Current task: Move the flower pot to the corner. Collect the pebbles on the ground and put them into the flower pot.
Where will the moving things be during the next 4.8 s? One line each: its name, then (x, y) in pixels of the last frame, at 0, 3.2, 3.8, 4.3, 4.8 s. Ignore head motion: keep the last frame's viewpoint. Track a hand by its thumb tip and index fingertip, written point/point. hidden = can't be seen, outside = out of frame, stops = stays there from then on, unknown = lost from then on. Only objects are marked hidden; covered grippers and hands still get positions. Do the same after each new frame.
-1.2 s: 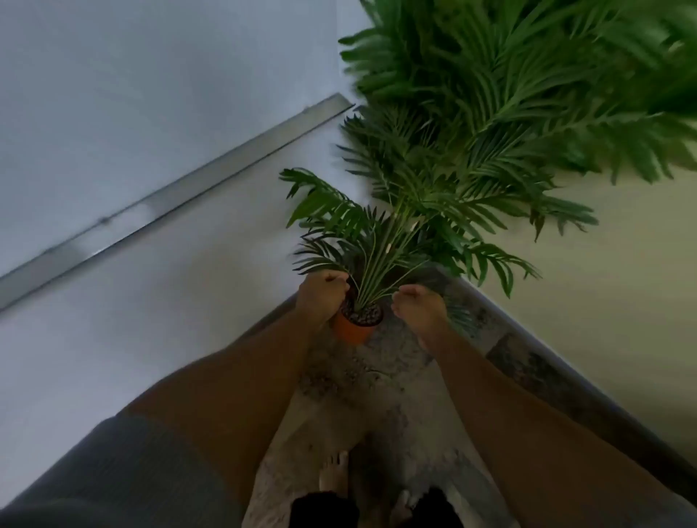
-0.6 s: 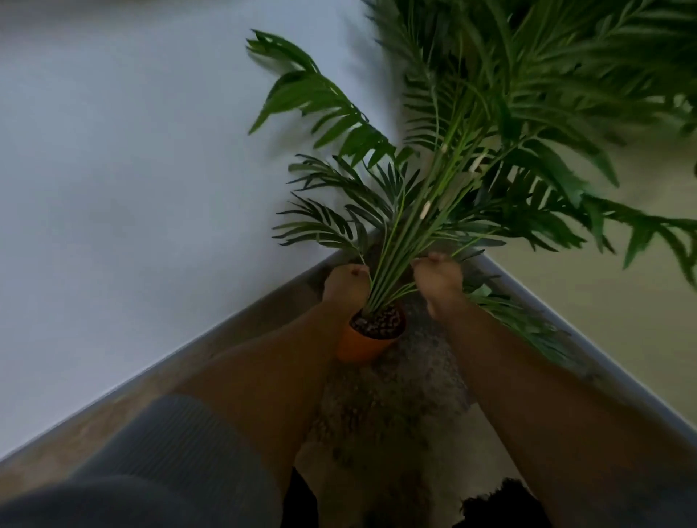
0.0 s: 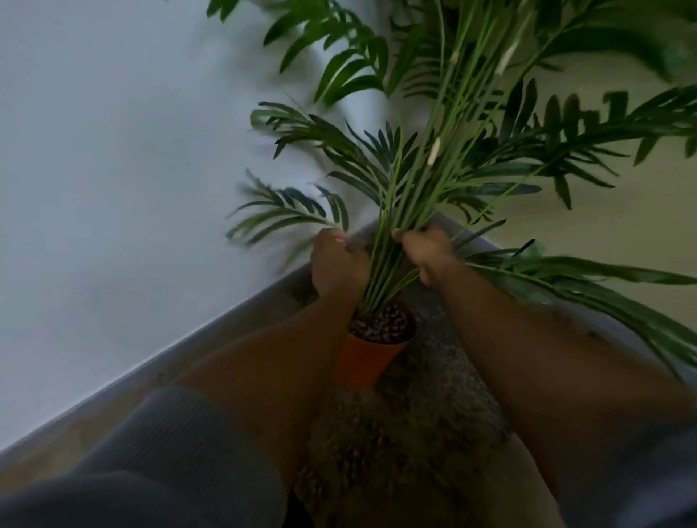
potted palm in orange pot: (376, 340) (346, 357) stops
right hand: (393, 229)/(407, 229) (265, 405)/(272, 386) (236, 425)/(237, 418) (217, 420)/(233, 387) (228, 432)/(231, 414)

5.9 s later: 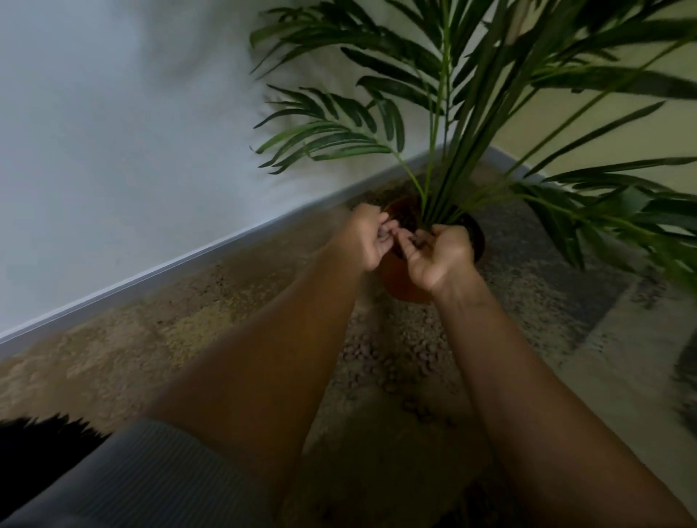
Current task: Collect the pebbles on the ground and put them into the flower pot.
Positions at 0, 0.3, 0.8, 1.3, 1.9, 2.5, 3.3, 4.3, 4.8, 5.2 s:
handful of brown pebbles: hidden hidden hidden hidden (325, 307) (405, 243) hidden hidden hidden hidden
left hand: (376, 215)/(390, 217) (393, 219)/(398, 224) (301, 275)/(304, 272) (295, 341)/(284, 335) (281, 332)/(282, 336) (357, 217)/(370, 215) (297, 280)/(308, 283) (270, 408)/(275, 393) (302, 392)/(303, 379) (298, 385)/(301, 381)
right hand: (429, 228)/(414, 220) (433, 235)/(423, 225) (351, 268)/(346, 263) (314, 297)/(326, 282) (324, 302)/(322, 298) (411, 230)/(397, 221) (355, 281)/(345, 279) (312, 364)/(303, 352) stops

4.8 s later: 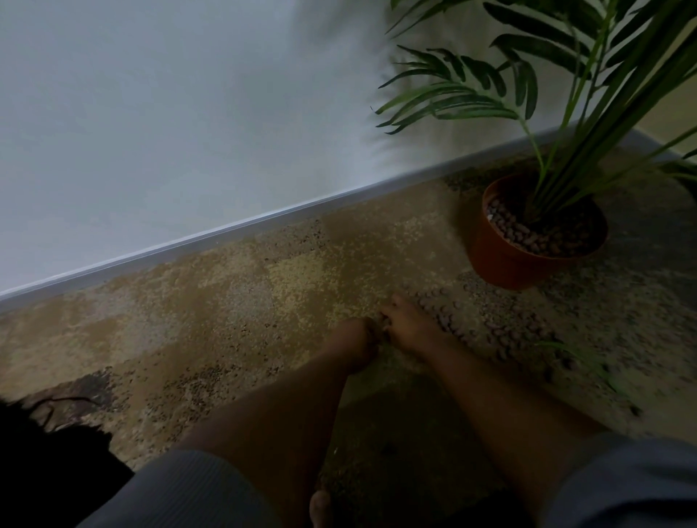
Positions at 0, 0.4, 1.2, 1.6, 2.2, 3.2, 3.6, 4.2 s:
handful of brown pebbles: hidden (382, 321) (477, 273) (544, 228) hidden hidden hidden hidden
handful of brown pebbles: hidden hidden (441, 260) (504, 211) hidden hidden hidden hidden
left hand: (377, 344)/(378, 334) (374, 338)/(376, 336) (434, 240)/(450, 239) (499, 199)/(525, 197) (444, 242)/(455, 242) (387, 445)/(390, 431) (389, 346)/(390, 343) (408, 345)/(406, 328)
right hand: (384, 324)/(380, 311) (387, 321)/(383, 314) (480, 260)/(466, 250) (558, 219)/(541, 202) (483, 257)/(473, 251) (407, 347)/(404, 333) (412, 342)/(408, 335) (414, 345)/(410, 330)

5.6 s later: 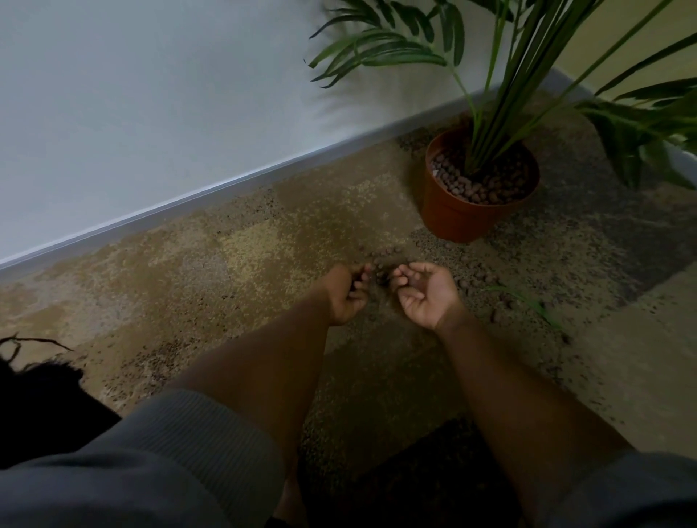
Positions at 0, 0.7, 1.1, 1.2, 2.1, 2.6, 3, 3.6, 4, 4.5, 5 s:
handful of brown pebbles: (414, 283) (477, 187) hidden hidden hidden hidden hidden hidden hidden hidden hidden
handful of brown pebbles: (355, 283) (420, 174) (438, 159) hidden hidden hidden hidden hidden hidden hidden hidden
handful of brown pebbles: hidden hidden hidden hidden hidden hidden (395, 264) (393, 279) (394, 279) (420, 266) (445, 215)
handful of brown pebbles: hidden hidden hidden hidden hidden hidden hidden hidden hidden (368, 268) (394, 208)
left hand: (362, 270)/(370, 269) (402, 157)/(428, 162) (420, 132)/(434, 155) (411, 139)/(431, 153) (386, 246)/(382, 236) (385, 259)/(379, 252) (386, 269)/(382, 270) (379, 296)/(379, 273) (377, 286)/(376, 286) (368, 256)/(377, 254) (385, 191)/(402, 185)
right hand: (408, 268)/(403, 270) (490, 175)/(470, 170) (496, 156)/(471, 162) (493, 156)/(468, 165) (394, 252)/(400, 231) (393, 254)/(391, 248) (393, 274)/(389, 272) (398, 287)/(392, 283) (396, 286)/(391, 283) (410, 259)/(421, 255) (461, 200)/(434, 197)

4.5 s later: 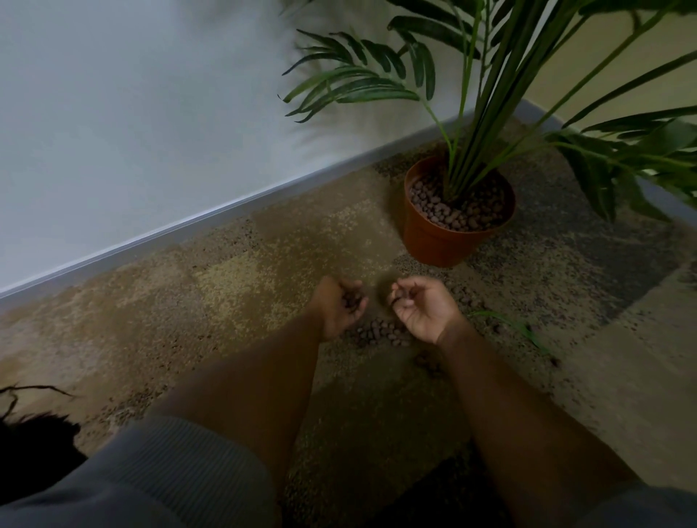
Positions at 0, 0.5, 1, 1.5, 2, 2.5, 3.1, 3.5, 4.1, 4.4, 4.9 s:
handful of brown pebbles: (405, 296) (427, 244) (462, 193) hidden hidden hidden hidden hidden hidden hidden hidden
handful of brown pebbles: (352, 299) (375, 238) (421, 184) hidden hidden hidden hidden hidden hidden hidden hidden
handful of brown pebbles: hidden hidden hidden hidden hidden (371, 331) (384, 323) (387, 320) (400, 295) (419, 252) (461, 197)
handful of brown pebbles: hidden hidden hidden hidden hidden hidden (361, 328) (361, 321) (356, 298) (372, 245) (431, 181)
left hand: (352, 287)/(361, 285) (366, 221)/(382, 215) (412, 161)/(428, 172) (372, 216)/(387, 218) (363, 342)/(361, 329) (364, 351)/(355, 330) (364, 335)/(361, 333) (359, 333)/(363, 329) (355, 281)/(372, 281) (360, 230)/(379, 224) (418, 160)/(427, 175)
right hand: (394, 289)/(405, 285) (442, 229)/(414, 225) (479, 182)/(453, 177) (410, 242)/(398, 235) (373, 347)/(370, 318) (367, 340)/(361, 331) (376, 335)/(372, 329) (379, 317)/(378, 311) (408, 275)/(387, 278) (434, 234)/(408, 235) (475, 185)/(451, 179)

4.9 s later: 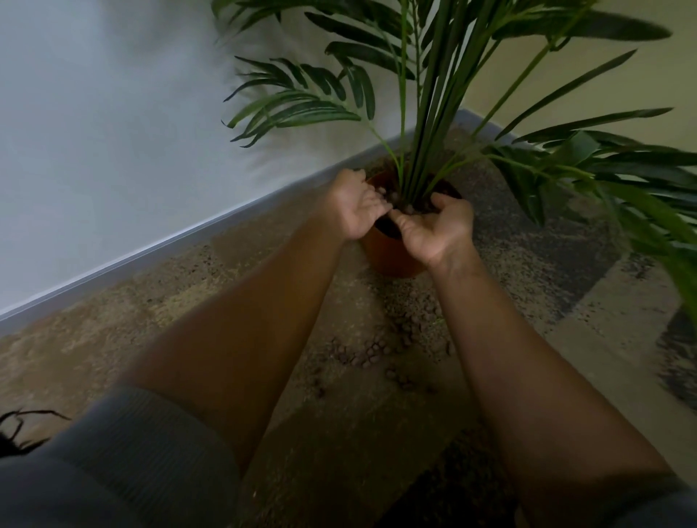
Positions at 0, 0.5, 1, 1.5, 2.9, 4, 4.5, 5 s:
handful of brown pebbles: hidden hidden hidden (336, 351) (350, 314) (428, 209) hidden hidden
handful of brown pebbles: hidden hidden hidden hidden (309, 324) (379, 201) hidden hidden
left hand: (367, 177)/(379, 190) (327, 232)/(338, 231) (312, 326)/(316, 335) (327, 397)/(321, 356) (308, 310)/(319, 305) (359, 178)/(374, 197) (323, 239)/(342, 239) (348, 302)/(347, 295)
right hand: (423, 198)/(400, 193) (381, 237)/(370, 232) (343, 343)/(337, 328) (333, 363)/(323, 343) (344, 293)/(345, 301) (440, 204)/(428, 208) (386, 250)/(375, 248) (401, 294)/(419, 291)

